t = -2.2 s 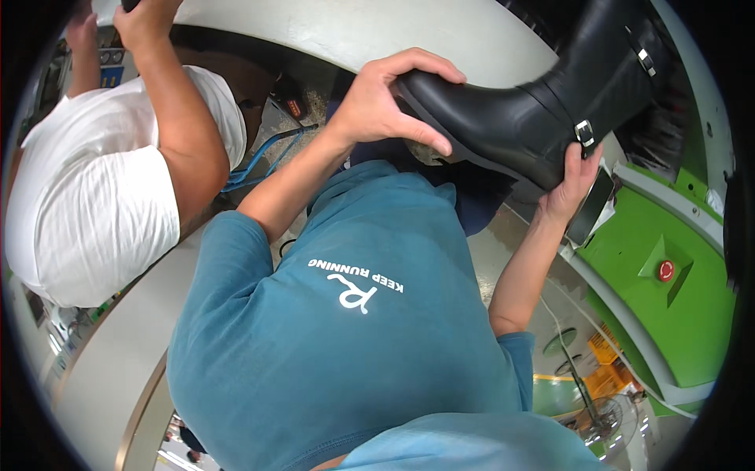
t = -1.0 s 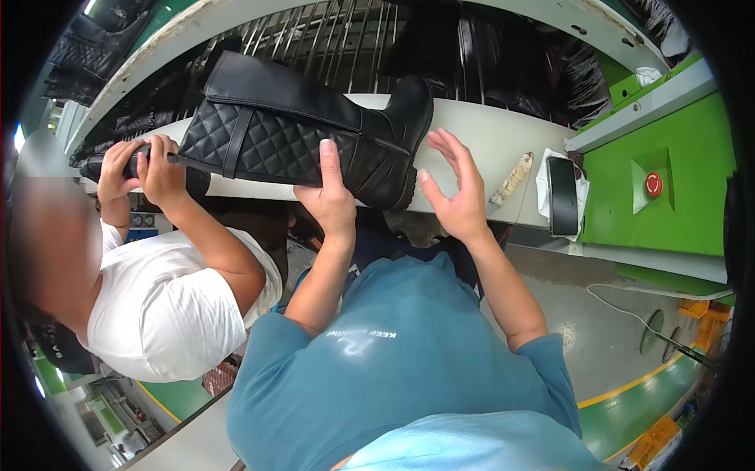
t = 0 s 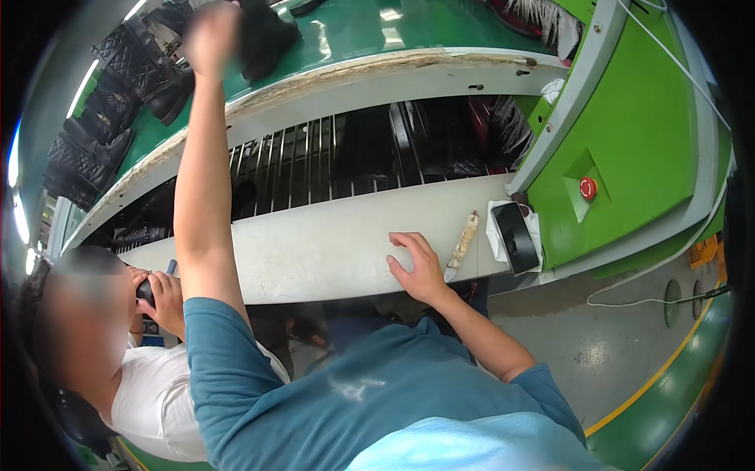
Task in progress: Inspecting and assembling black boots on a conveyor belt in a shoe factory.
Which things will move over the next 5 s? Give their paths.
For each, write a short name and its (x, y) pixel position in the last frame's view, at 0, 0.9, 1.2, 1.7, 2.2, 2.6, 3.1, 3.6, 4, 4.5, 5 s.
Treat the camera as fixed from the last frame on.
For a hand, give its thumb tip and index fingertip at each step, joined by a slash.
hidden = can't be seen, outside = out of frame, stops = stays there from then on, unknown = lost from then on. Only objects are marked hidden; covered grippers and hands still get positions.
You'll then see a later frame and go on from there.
black quilted buckle boot: (257, 35) (269, 69) stops
black quilted buckle boot: (363, 147) (363, 147) (363, 147) (363, 147) (363, 147) (365, 146) (369, 151) (374, 153) (357, 215) (351, 313) (365, 328)
black rubber sole: hidden hidden hidden hidden (566, 4) (394, 196) (416, 232) (435, 223) (439, 220) (420, 223) (420, 223)
left hand: (213, 12)/(205, 16) (380, 166)/(369, 153) (378, 167)/(366, 156) (390, 171)/(378, 162) (369, 163)/(350, 154) (357, 166)/(328, 167) (360, 164)/(336, 171) (324, 130)/(329, 148) (281, 146)/(298, 159) (306, 216)/(341, 203) (345, 241)/(351, 254)
right hand: (391, 259)/(392, 237) (518, 26)/(544, 15) (485, 3)/(501, 7) (582, 31)/(592, 29) outside (450, 136)/(449, 108) (378, 262)/(382, 235) (408, 255)/(411, 231) (414, 243)/(419, 215) (372, 276)/(370, 266) (369, 259)/(384, 233)

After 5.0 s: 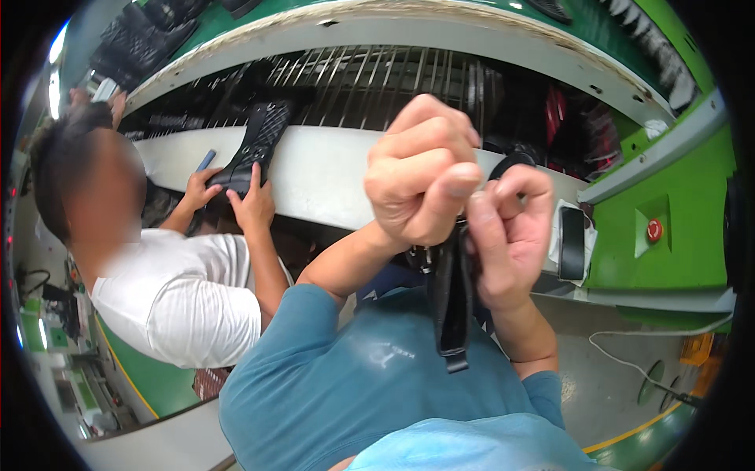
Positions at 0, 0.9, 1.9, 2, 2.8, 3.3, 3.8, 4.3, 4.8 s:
black quilted buckle boot: (452, 277) (414, 223) (463, 235) (470, 256) (453, 238) (549, 292) (520, 282) (507, 277) (495, 272)
black rubber sole: (510, 168) (510, 168) (510, 168) (510, 168) (510, 168) (492, 204) (509, 178) (505, 175) (500, 155)
left hand: (476, 168)/(454, 188) (216, 173)/(328, 189) (511, 258)/(492, 249) (484, 204)/(466, 182) (449, 141)/(429, 110) (511, 155)/(500, 142) (505, 140)/(503, 118) (491, 149)/(489, 119) (506, 200)/(497, 138)
right hand: (472, 200)/(493, 179) (438, 220)/(443, 216) (458, 180)/(445, 164) (465, 180)/(450, 163) (455, 174)/(424, 168) (556, 201)/(511, 193) (547, 237)/(508, 214) (523, 233)/(491, 203) (503, 251)/(473, 208)

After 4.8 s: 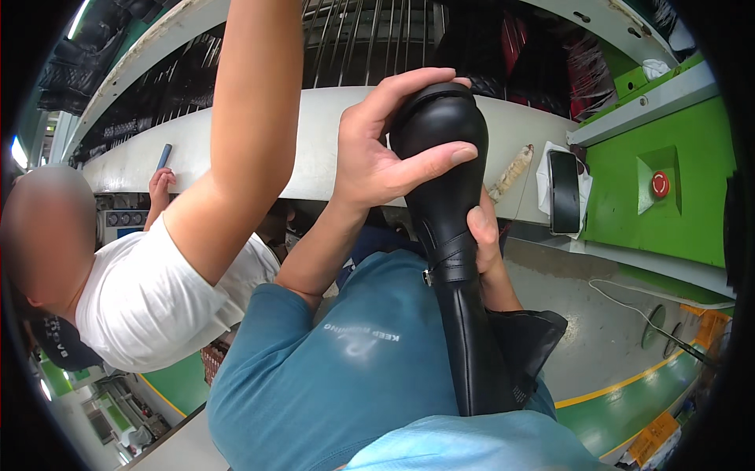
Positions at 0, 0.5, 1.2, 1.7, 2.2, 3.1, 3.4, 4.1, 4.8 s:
black quilted buckle boot: (458, 253) (456, 254) (457, 257) (459, 257) (459, 257) (454, 268) (453, 268) (472, 241) (471, 248)
black rubber sole: (431, 94) (428, 96) (430, 91) (432, 92) (432, 94) (410, 111) (396, 116) (436, 141) (448, 157)
left hand: (469, 152)/(448, 72) (461, 147)/(446, 76) (464, 143)/(446, 72) (463, 149)/(449, 78) (460, 148)/(449, 83) (440, 166)/(427, 99) (418, 168)/(397, 97) (383, 210)/(371, 147) (403, 218)/(406, 165)
right hand: (475, 214)/(437, 160) (472, 214)/(435, 164) (474, 209)/(435, 161) (475, 208)/(440, 159) (476, 208)/(441, 161) (454, 225)/(435, 173) (477, 206)/(463, 173) (510, 186)/(508, 171) (499, 191)/(478, 170)

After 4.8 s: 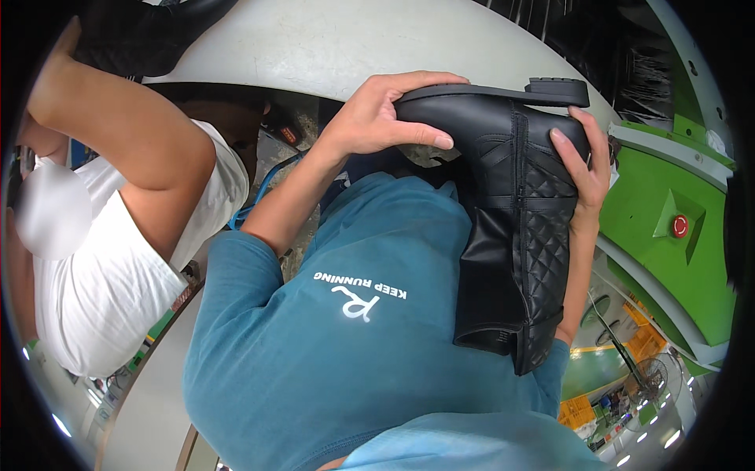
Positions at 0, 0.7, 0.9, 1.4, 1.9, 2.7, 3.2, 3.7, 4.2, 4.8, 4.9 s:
black quilted buckle boot: (513, 206) (516, 204) (524, 200) (576, 186) (512, 78) (501, 77) (497, 60) (509, 35) outside (529, 10) (539, 13)
black rubber sole: (501, 93) (507, 90) (502, 77) (490, 114) (478, 149) (470, 136) (477, 126) (506, 119) (553, 111) (624, 104) (619, 98)
left hand: (443, 147)/(462, 86) (454, 151)/(473, 82) (458, 144)/(470, 73) (398, 153)/(406, 74) (397, 152)/(408, 101) (445, 142)/(452, 98) (454, 138)/(451, 108) (467, 131)/(461, 99) (669, 210)/(677, 180) (560, 66)/outside (559, 69)/outside
right hand: (553, 156)/(548, 128) (556, 153)/(548, 122) (559, 141)/(548, 107) (558, 142)/(559, 100) (564, 94)/(554, 112) (481, 147)/(493, 130) (488, 131)/(513, 87) (559, 76)/(562, 54) (615, 127)/(652, 60) (651, 119)/(612, 46) (648, 113)/(608, 45)

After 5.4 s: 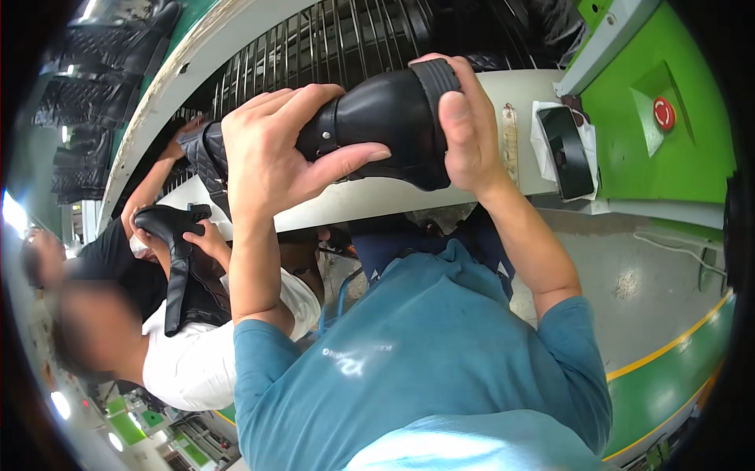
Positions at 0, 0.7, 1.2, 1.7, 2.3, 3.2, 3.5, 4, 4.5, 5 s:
black quilted buckle boot: (330, 130) (345, 140) (324, 159) (352, 169) (351, 166) (337, 162) (336, 165) (332, 146) (368, 142) (367, 147)
black rubber sole: (434, 124) (404, 150) (392, 188) (385, 204) (393, 194) (422, 168) (433, 160) (402, 157) (373, 204) (370, 204)
left hand: (374, 155)/(332, 93) (352, 180)/(323, 116) (333, 226)/(288, 176) (375, 226)/(353, 204) (370, 223)/(346, 201) (431, 175)/(406, 135) (429, 176)/(409, 138) (409, 194)/(362, 135) (364, 221)/(326, 195) (379, 203)/(351, 180)
right hand: (437, 95)/(420, 67) (370, 157)/(393, 93) (335, 222)/(317, 181) (419, 195)/(406, 179) (426, 186)/(398, 124) (442, 165)/(427, 149) (445, 165)/(421, 125) (403, 186)/(357, 80) (410, 208)/(393, 176) (397, 198)/(388, 183)

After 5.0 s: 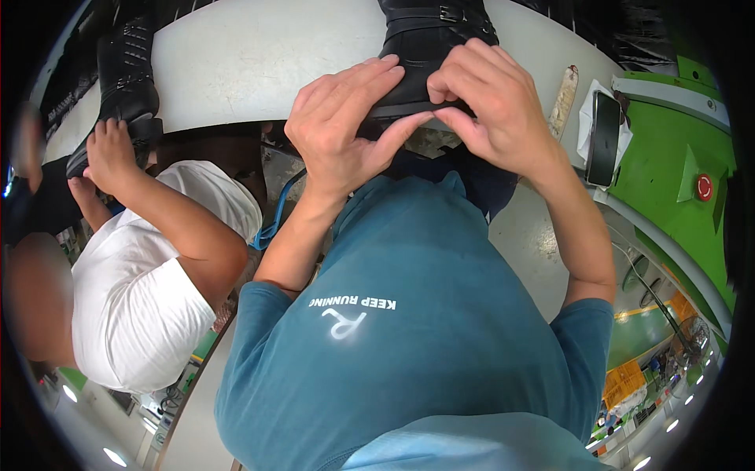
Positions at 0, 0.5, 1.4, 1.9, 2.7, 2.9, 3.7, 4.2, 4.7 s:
black quilted buckle boot: (431, 41) (432, 58) (435, 39) outside outside outside hidden hidden hidden
black rubber sole: (407, 112) (421, 117) (409, 128) (420, 42) (435, 71) (437, 59) hidden hidden hidden
left hand: (417, 113)/(396, 74) (418, 114)/(398, 81) (358, 159)/(327, 101) (447, 211)/outside (406, 59)/(374, 35) (283, 45)/(208, 19) unknown
right hand: (442, 115)/(446, 96) (460, 124)/(478, 82) (474, 49)/(476, 13) (465, 101)/(559, 67) (600, 32)/(641, 14) unknown

